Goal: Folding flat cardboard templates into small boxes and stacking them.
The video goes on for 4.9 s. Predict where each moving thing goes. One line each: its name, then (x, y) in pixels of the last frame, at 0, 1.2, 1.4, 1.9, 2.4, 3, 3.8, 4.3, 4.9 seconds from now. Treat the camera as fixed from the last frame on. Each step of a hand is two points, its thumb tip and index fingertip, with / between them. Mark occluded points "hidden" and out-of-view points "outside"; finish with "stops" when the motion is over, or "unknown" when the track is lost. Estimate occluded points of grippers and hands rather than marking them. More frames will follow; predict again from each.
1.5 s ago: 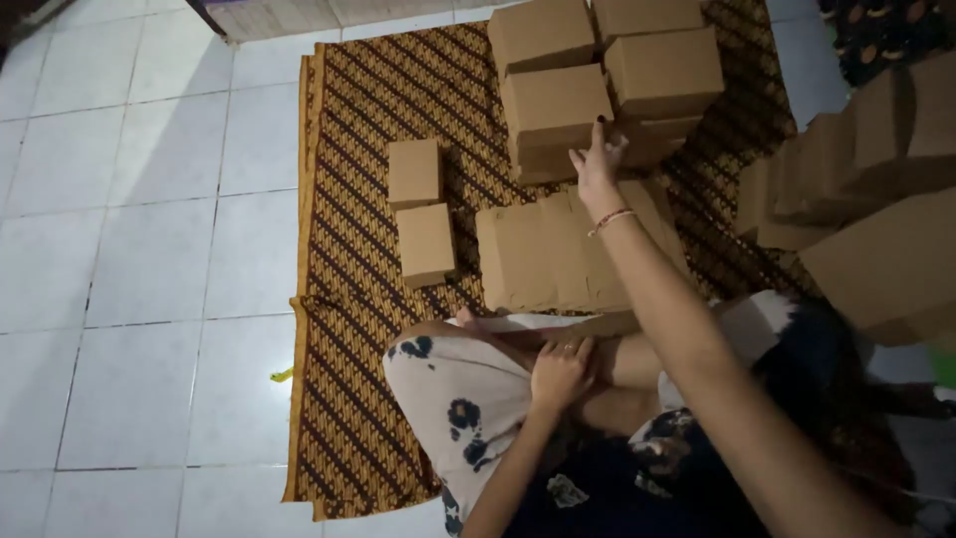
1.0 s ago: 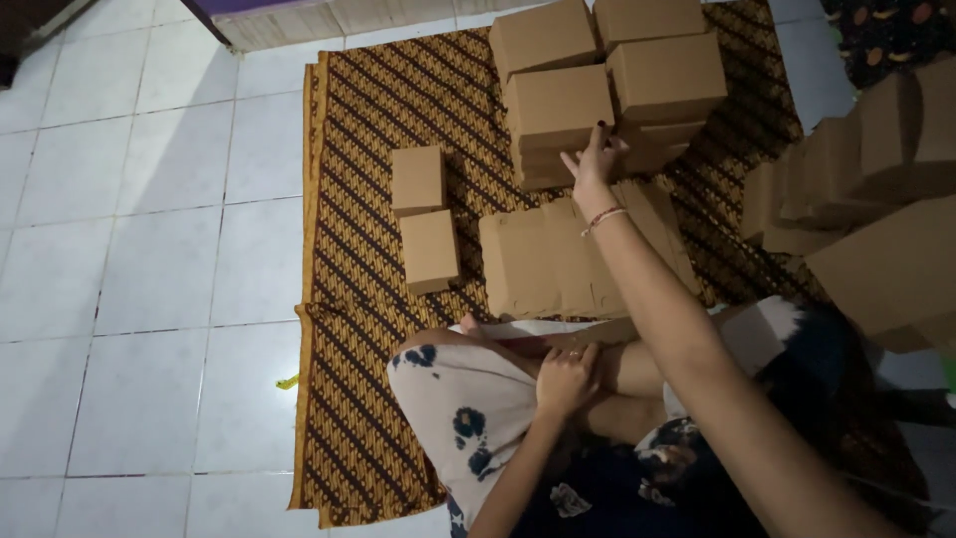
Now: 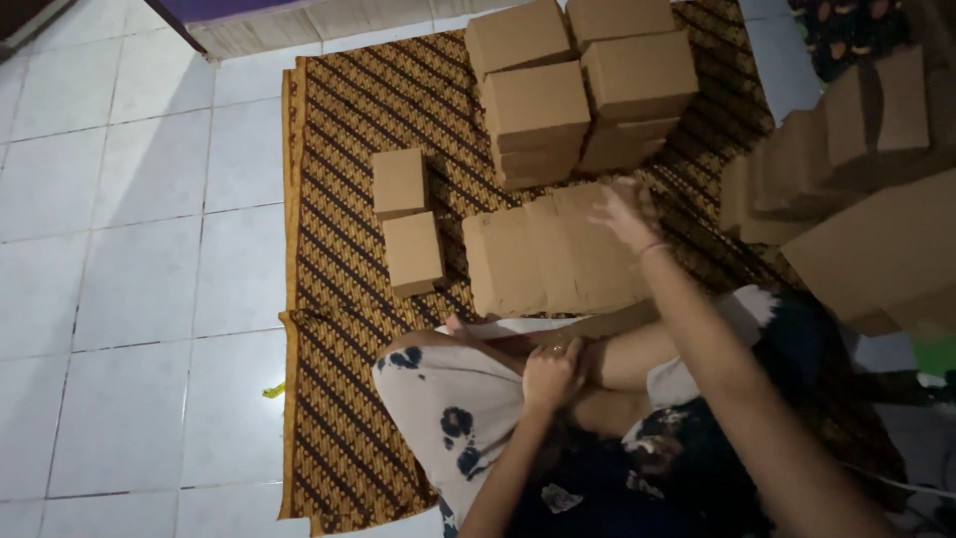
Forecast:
left hand: (583, 373)/(579, 339) (571, 375)/(565, 345) (571, 370)/(566, 348) (574, 362)/(566, 353) (550, 354)/(551, 339) (554, 366)/(553, 352) (565, 367)/(562, 358) stops
right hand: (608, 185)/(627, 182) (622, 252)/(638, 253) (620, 249)/(633, 249) (632, 241)/(633, 225) (647, 260)/(661, 238) (644, 234)/(656, 222) (637, 246)/(643, 230) (637, 254)/(649, 232) (634, 240)/(642, 216)

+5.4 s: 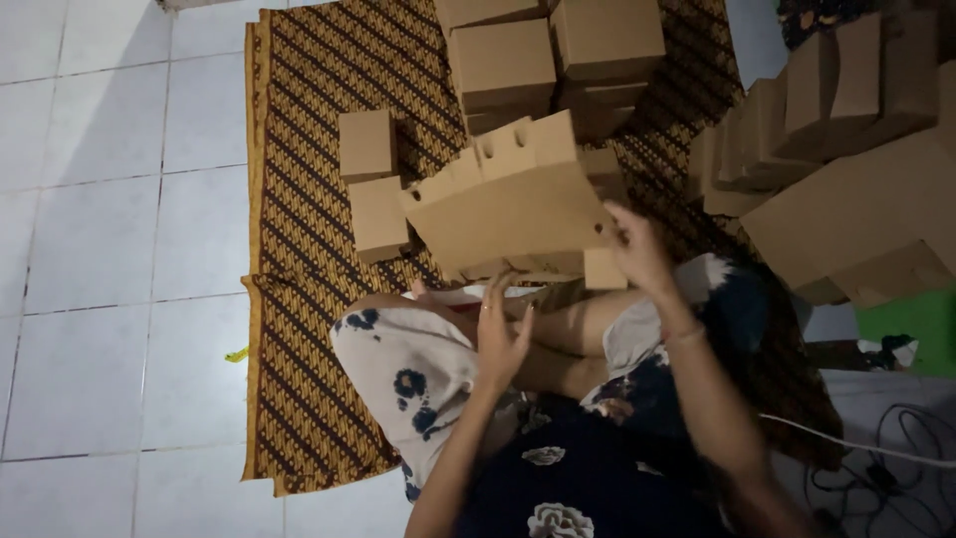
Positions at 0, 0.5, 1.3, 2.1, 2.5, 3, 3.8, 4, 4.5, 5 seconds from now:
brown cardboard box template: (512, 205) (498, 245) (540, 261) (530, 263) (531, 269) (527, 234) (508, 228) (507, 228) (508, 225) (500, 225)
left hand: (530, 306)/(512, 272) (516, 303)/(502, 273) (488, 308)/(503, 287) (463, 267)/(487, 312) (481, 256)/(500, 273) (514, 271)/(509, 252) (537, 278)/(535, 253) (536, 278)/(532, 251) (539, 275)/(539, 249) (526, 273)/(515, 245)
right hand: (604, 233)/(602, 205) (531, 353)/(503, 332) (611, 212)/(604, 179) (596, 239)/(592, 241) (594, 244)/(590, 247) (606, 224)/(608, 228) (576, 243)/(577, 245) (573, 244)/(576, 245) (564, 245)/(568, 247) (564, 250)/(558, 241)

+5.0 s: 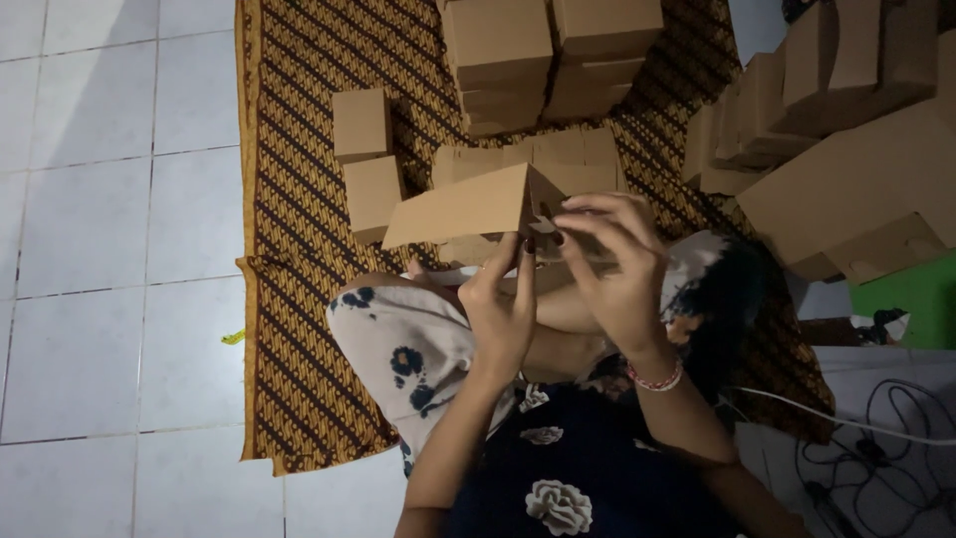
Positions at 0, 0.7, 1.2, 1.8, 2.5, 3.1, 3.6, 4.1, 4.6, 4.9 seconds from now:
brown cardboard box template: (496, 205) (498, 199) (493, 180) (483, 199) (484, 196) (493, 202) (488, 186) (482, 172) (483, 173) (472, 189)
left hand: (522, 254)/(512, 226) (535, 251)/(521, 223) (509, 225)/(500, 203) (501, 222)/(483, 184) (502, 223)/(498, 216) (476, 210)/(477, 204) (476, 200)/(491, 210) (507, 202)/(508, 199) (522, 214)/(516, 183) (577, 245)/(528, 203)
right hand: (560, 230)/(554, 220) (547, 222)/(548, 221) (536, 242)/(523, 232) (545, 257)/(546, 192) (527, 249)/(504, 224) (560, 211)/(555, 197) (533, 222)/(527, 221) (522, 220)/(527, 202) (537, 198)/(541, 196) (539, 187)/(545, 188)

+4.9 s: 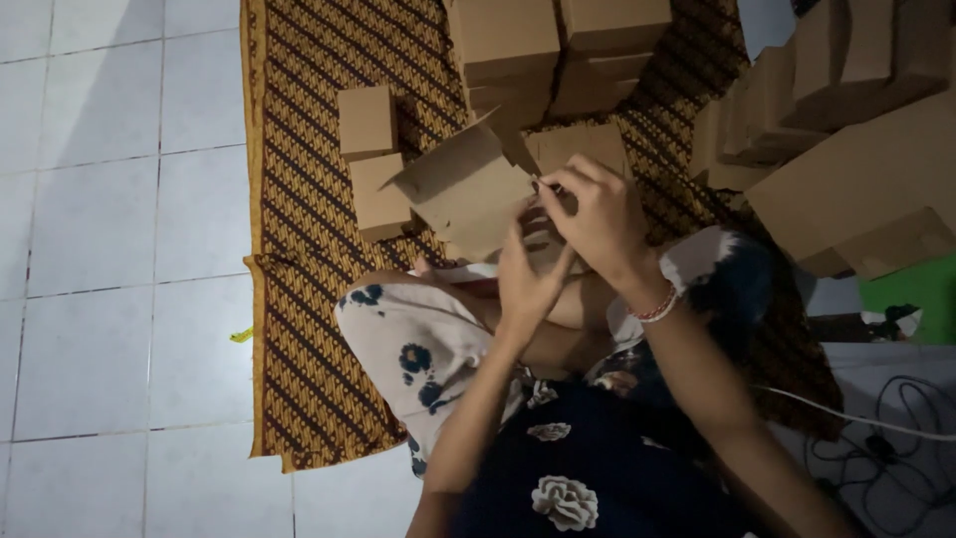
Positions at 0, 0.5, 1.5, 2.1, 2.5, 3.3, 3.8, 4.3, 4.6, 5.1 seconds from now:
brown cardboard box template: (475, 187) (469, 192) (522, 195) (526, 195) (525, 195) (530, 195) (531, 195) (532, 193) (533, 194) (525, 221)
left hand: (580, 242)/(531, 200) (573, 240)/(542, 224) (520, 193)/(534, 205) (525, 205)/(516, 192) (528, 204)/(519, 190) (530, 204)/(534, 212) (543, 216)/(530, 198) (543, 211)/(525, 190) (544, 212)/(526, 194) (483, 212)/(476, 201)
right hand: (541, 184)/(548, 186) (541, 185)/(544, 187) (562, 181)/(563, 181) (556, 185)/(559, 186) (558, 187)/(560, 188) (557, 199)/(561, 196) (563, 191)/(565, 193) (553, 199)/(568, 125) (548, 206)/(549, 138) (614, 167)/(606, 125)

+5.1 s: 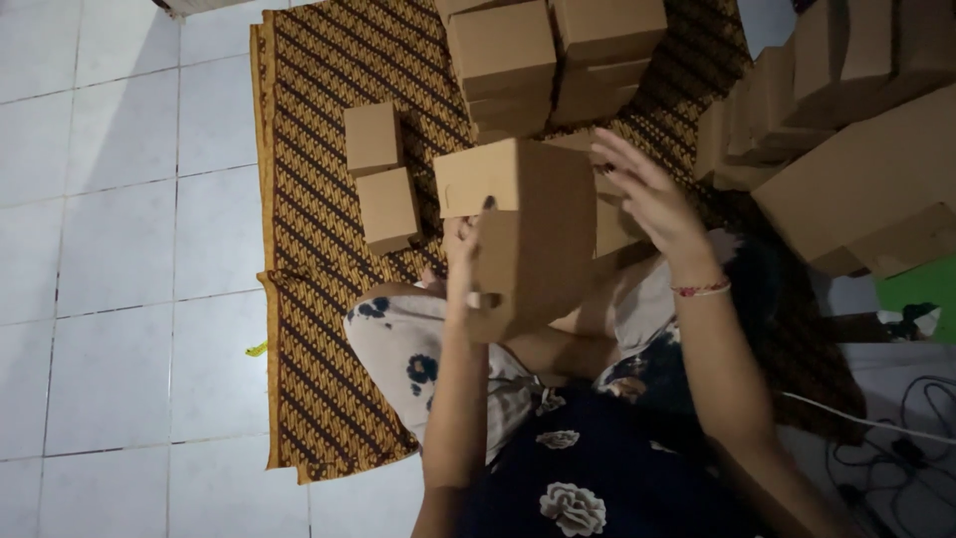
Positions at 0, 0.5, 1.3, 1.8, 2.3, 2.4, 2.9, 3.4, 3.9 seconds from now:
brown cardboard box template: (526, 227) (516, 227) (510, 236) (522, 230) (528, 216) (528, 216) (542, 201) (546, 197) (533, 224)
left hand: (483, 220)/(477, 209) (474, 225)/(477, 213) (422, 266)/(436, 251) (483, 238)/(498, 222) (508, 237)/(524, 214) (544, 234)/(553, 208) (502, 203)/(526, 200) (524, 208)/(516, 199) (517, 237)/(536, 221)
right hand: (608, 172)/(600, 130) (621, 209)/(626, 135) (612, 170)/(623, 169) (614, 157)/(623, 155) (605, 156)/(611, 155) (601, 159)/(608, 158) (595, 176)/(602, 169) (586, 180)/(591, 179) (590, 176)/(596, 177)

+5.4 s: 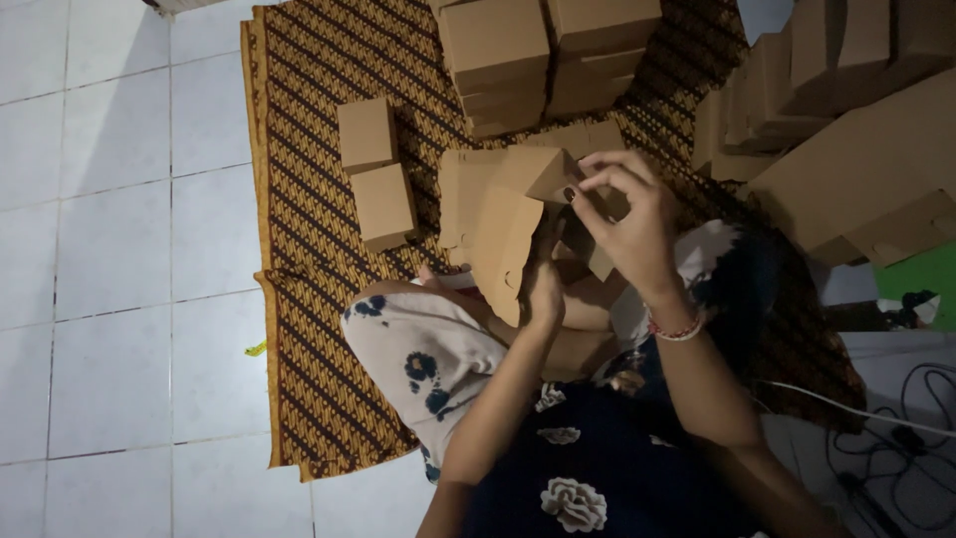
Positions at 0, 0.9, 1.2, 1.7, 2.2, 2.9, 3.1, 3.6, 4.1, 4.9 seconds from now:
brown cardboard box template: (530, 221) (529, 230) (530, 230) (528, 229) (524, 226) (527, 210) (534, 207) (513, 196) (514, 201) (526, 231)
left hand: (558, 224)/(560, 221) (570, 232)/(561, 210) (567, 232)/(568, 223) (561, 234)/(558, 221) (563, 234)/(555, 217) (536, 223)/(546, 211) (527, 216)/(536, 212) (504, 203)/(494, 199) (522, 209)/(513, 202) (580, 243)/(558, 239)
right hand: (570, 187)/(582, 194) (569, 195)/(573, 196) (566, 194)/(569, 195) (566, 196)/(565, 197) (565, 193)/(564, 198) (539, 208)/(544, 210) (539, 218)/(539, 209) (592, 202)/(581, 182) (553, 212)/(559, 203) (575, 193)/(597, 210)

